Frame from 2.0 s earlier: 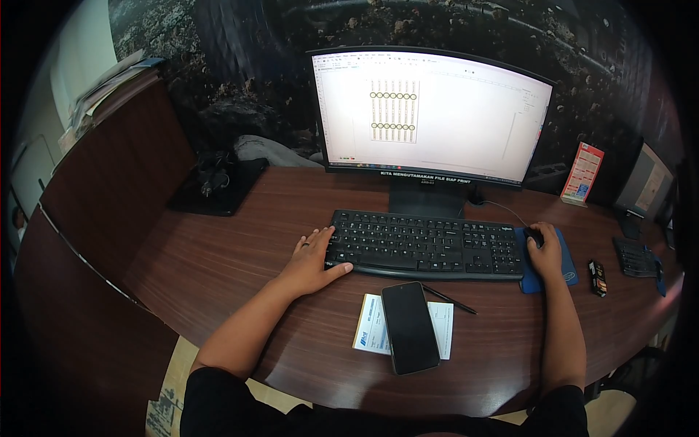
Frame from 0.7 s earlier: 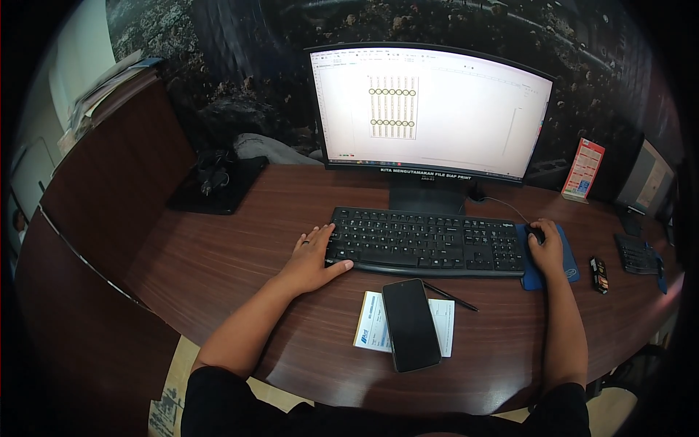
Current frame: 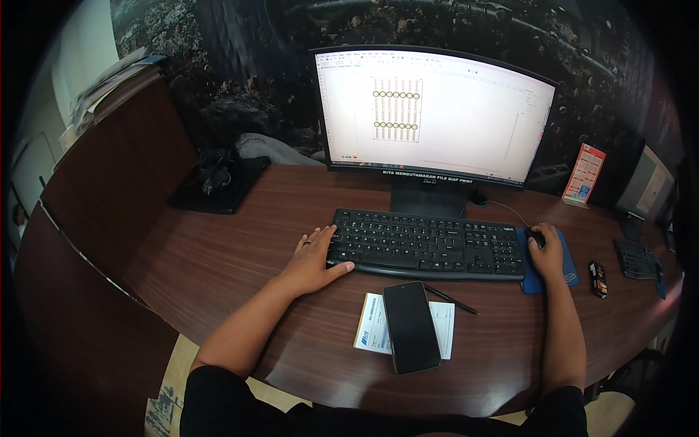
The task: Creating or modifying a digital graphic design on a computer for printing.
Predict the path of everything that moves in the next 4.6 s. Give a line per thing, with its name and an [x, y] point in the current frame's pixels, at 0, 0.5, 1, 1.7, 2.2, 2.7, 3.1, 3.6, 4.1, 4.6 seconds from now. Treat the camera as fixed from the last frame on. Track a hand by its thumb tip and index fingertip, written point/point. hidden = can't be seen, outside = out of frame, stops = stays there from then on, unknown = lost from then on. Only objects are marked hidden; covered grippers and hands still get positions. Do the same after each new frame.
right hand: [533, 241]/[535, 230] [533, 240]/[536, 230] [533, 241]/[536, 231] [533, 241]/[535, 230] [534, 244]/[536, 233] [515, 257]/[512, 253] [522, 260]/[514, 244] [527, 248]/[529, 226] [533, 240]/[534, 229] [535, 239]/[538, 228]

